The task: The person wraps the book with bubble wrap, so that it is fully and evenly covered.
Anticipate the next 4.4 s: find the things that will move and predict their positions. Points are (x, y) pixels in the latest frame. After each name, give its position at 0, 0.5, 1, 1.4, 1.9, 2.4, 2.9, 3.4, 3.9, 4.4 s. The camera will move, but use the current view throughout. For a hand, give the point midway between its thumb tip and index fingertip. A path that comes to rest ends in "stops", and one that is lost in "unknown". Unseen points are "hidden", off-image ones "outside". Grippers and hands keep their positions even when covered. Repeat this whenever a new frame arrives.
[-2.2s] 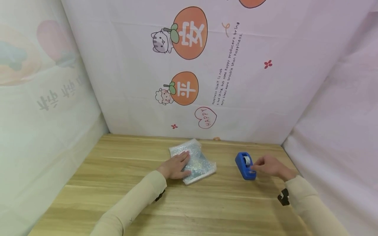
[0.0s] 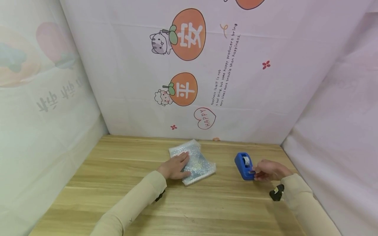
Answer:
strip of clear tape: hidden (252, 172) (253, 177) (254, 177) (253, 178) (252, 179) (253, 179) (254, 180) (251, 182) (229, 176)
right hand: (258, 172) (259, 175) (261, 178) (261, 180) (258, 182) (258, 179) (259, 182) (261, 182) (255, 183) (232, 174)

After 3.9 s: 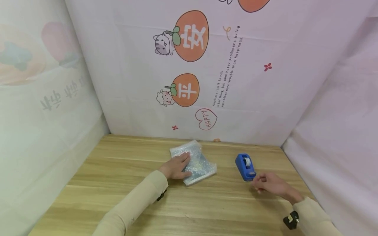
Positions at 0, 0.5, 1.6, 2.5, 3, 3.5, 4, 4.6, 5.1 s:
strip of clear tape: (252, 183) (231, 176) (198, 164) (196, 165) stops
right hand: (256, 184) (233, 175) (203, 164) (201, 166) (201, 166) (202, 167) (204, 167) (206, 171) (207, 173)

